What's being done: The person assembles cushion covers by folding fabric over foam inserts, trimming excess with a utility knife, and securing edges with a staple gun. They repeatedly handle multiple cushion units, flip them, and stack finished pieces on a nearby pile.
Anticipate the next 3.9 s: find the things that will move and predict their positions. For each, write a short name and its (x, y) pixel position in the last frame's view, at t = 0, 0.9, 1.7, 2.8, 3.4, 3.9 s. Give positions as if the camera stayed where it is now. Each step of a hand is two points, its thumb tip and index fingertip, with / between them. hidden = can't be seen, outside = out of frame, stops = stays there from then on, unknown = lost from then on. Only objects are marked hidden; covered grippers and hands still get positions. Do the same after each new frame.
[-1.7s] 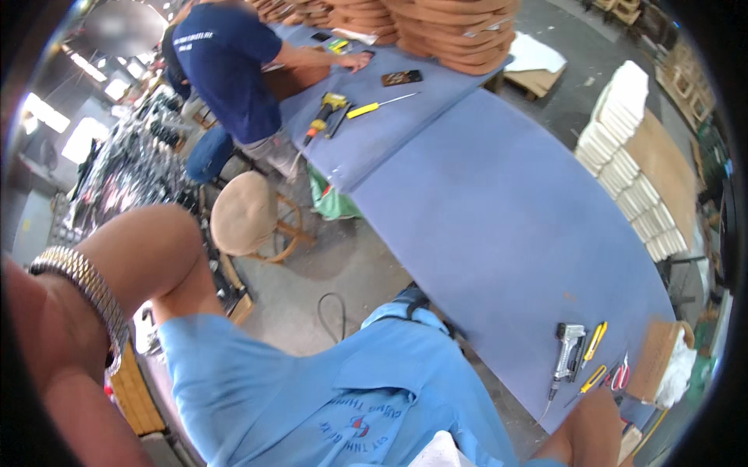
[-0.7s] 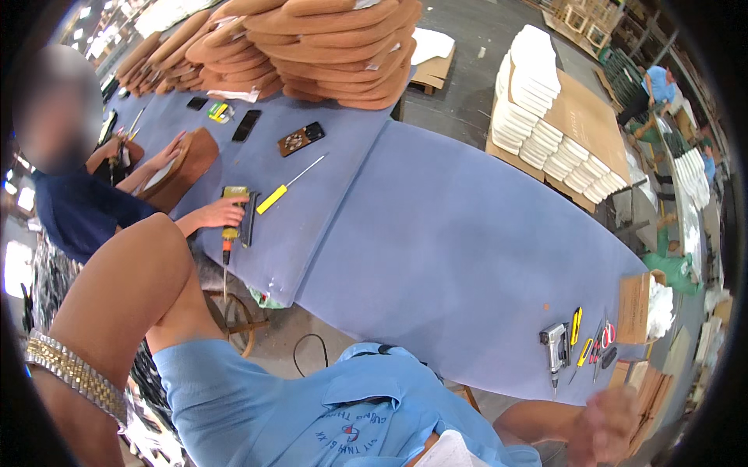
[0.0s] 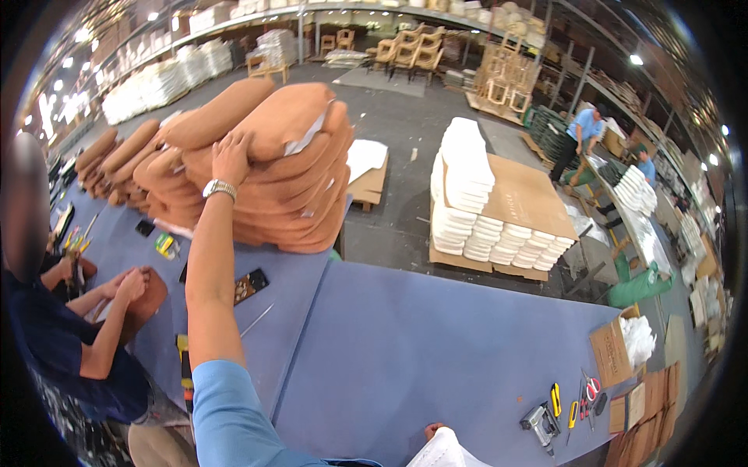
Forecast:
brown fabric-covered cushion: (284, 119) (471, 398) (525, 432) (556, 419) (520, 424) outside
left hand: (241, 156)/(249, 131) (490, 360)/(473, 318) (552, 406)/(526, 395) (534, 420)/(514, 396) (508, 418)/(491, 408) outside/(483, 462)
right hand: (425, 429)/(430, 426) (480, 428)/(476, 426) (567, 372)/(553, 376) (567, 417)/(579, 382) (561, 383)/(555, 362) (519, 454)/(501, 444)

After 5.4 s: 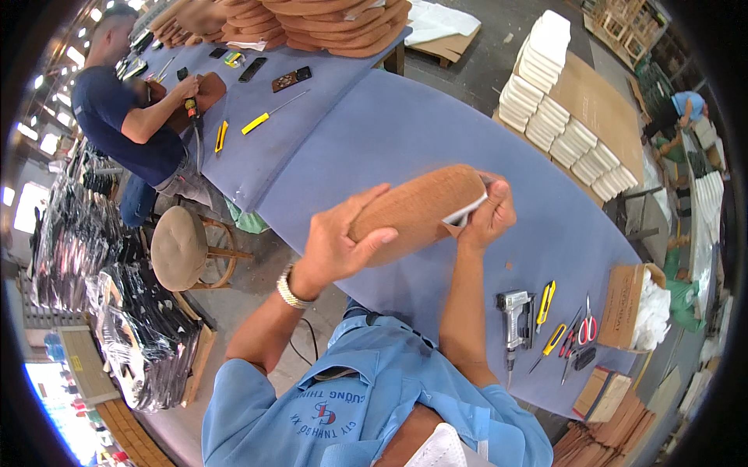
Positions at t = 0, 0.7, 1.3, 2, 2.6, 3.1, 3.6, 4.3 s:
brown fabric-covered cushion: (416, 212) (486, 201) (381, 195) (506, 198) (504, 171) (488, 186) (445, 290) (477, 301)
left hand: (394, 233)/(380, 187) (419, 240)/(406, 207) (482, 207)/(478, 200) (502, 215)/(494, 169) (522, 130)/(515, 105) (511, 157)/(500, 117) (451, 321)/(439, 257) (478, 279)/(499, 236)
right hand: (503, 182)/(472, 178) (571, 186)/(561, 171) (482, 185)/(469, 183) (571, 144)/(536, 143) (543, 103)/(525, 110) (534, 108)/(516, 119) (502, 225)/(481, 230) (541, 209)/(523, 190)

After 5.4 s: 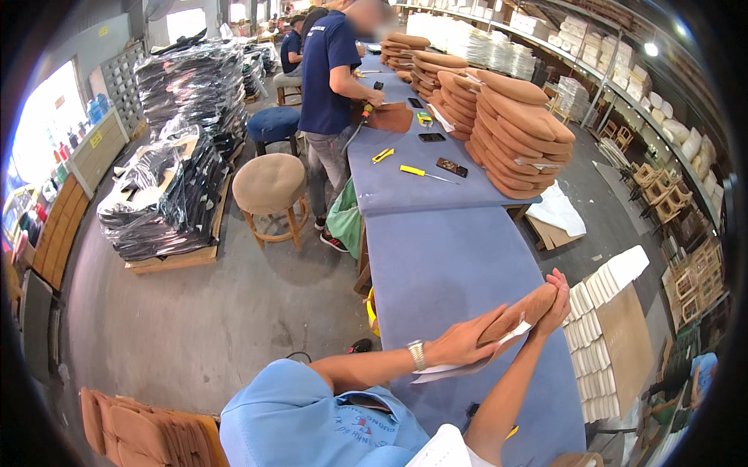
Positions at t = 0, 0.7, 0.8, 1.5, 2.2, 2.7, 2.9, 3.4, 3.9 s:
brown fabric-covered cushion: (505, 327) (492, 346) (490, 351) (523, 351) (501, 346) (507, 345) (509, 348) (505, 348) (471, 374)
left hand: (499, 343)/(503, 303) (508, 319)/(518, 303) (512, 317)/(520, 302) (522, 363)/(542, 328) (504, 322)/(512, 319) (515, 317)/(511, 327) (515, 320)/(511, 328) (508, 323)/(505, 324) (507, 329)/(503, 331)
right hand: (567, 286)/(549, 279) (550, 299)/(543, 281) (548, 303)/(545, 283) (573, 325)/(570, 305) (537, 338)/(541, 319) (550, 333)/(557, 326) (548, 333)/(555, 325) (564, 316)/(568, 317) (536, 320)/(537, 320)

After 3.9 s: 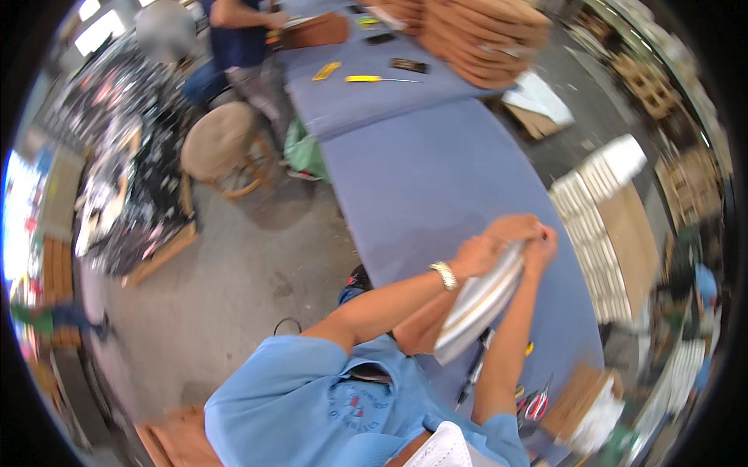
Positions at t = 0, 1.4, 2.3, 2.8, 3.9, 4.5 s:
brown fabric-covered cushion: (473, 298) (481, 268) (490, 260) (480, 259) (463, 290) (476, 282)
left hand: (504, 245)/(501, 245) (524, 207)/(514, 225) (526, 212)/(512, 227) (498, 226)/(499, 200) (499, 258)/(513, 221) (498, 242)/(507, 234)
right hand: (536, 229)/(537, 228) (522, 214)/(518, 223) (516, 227)/(525, 220) (509, 216)/(514, 210) (527, 217)/(526, 212) (528, 223)/(531, 217)

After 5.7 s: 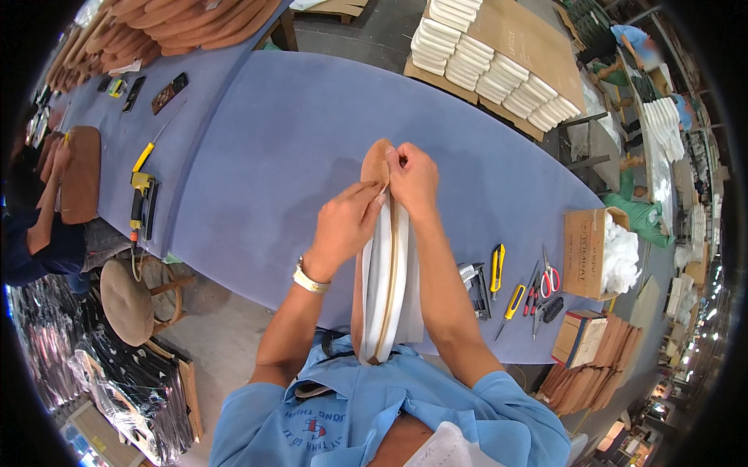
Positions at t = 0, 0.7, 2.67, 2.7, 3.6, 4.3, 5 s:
brown fabric-covered cushion: (383, 257) (380, 249) (398, 244) (399, 245) (388, 226) (390, 235) (389, 239)
silver pneumatic staple gun: (473, 287) (473, 287) (468, 199) (465, 197) (442, 191) (446, 189) (438, 179)
left hand: (376, 194)/(377, 184) (384, 139)/(400, 143) (414, 187)/(399, 137) (413, 188)/(398, 138) (403, 152)/(413, 147) (419, 138)/(413, 168) (412, 134)/(406, 163)
right hand: (391, 147)/(398, 165) (393, 167)/(394, 188) (462, 222)/(460, 172) (461, 220)/(454, 168) (443, 207)/(419, 159) (445, 207)/(423, 155) (437, 191)/(415, 147)

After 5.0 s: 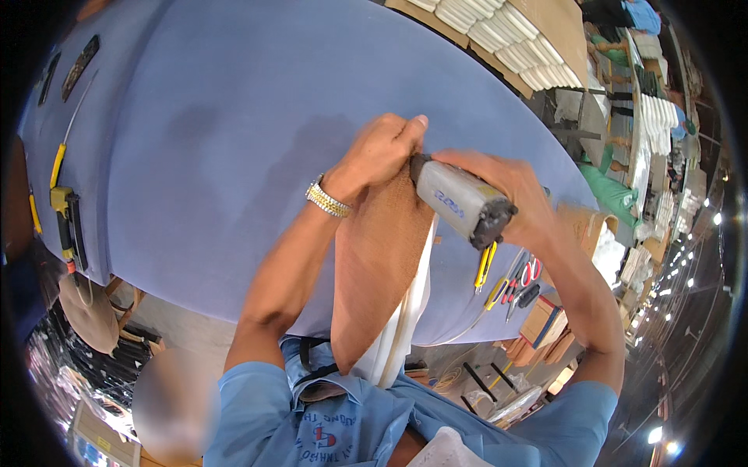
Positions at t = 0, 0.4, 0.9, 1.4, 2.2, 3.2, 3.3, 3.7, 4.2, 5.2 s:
brown fabric-covered cushion: (383, 269) (382, 272) (357, 267) outside (333, 407) (237, 350) (248, 342) (289, 354) (366, 367) (387, 434)
silver pneumatic staple gun: (460, 201) (454, 207) (443, 270) (446, 354) stops
left hand: (428, 120)/(408, 155) (419, 107)/(408, 147) (370, 127)/(340, 117) outside (350, 463)/(275, 460) (272, 455)/(198, 448) (283, 454)/(216, 441) (241, 391)/(245, 371) (294, 360)/(280, 324) (382, 434)/outside
right hand: (459, 224)/(440, 157) (456, 219)/(446, 164) (429, 266)/(452, 247) (581, 355)/(617, 308) (339, 390)/(213, 215) (302, 259)/(277, 225) (310, 235)/(288, 209) (438, 327)/(397, 274) (484, 447)/(420, 392) (419, 433)/(415, 410)

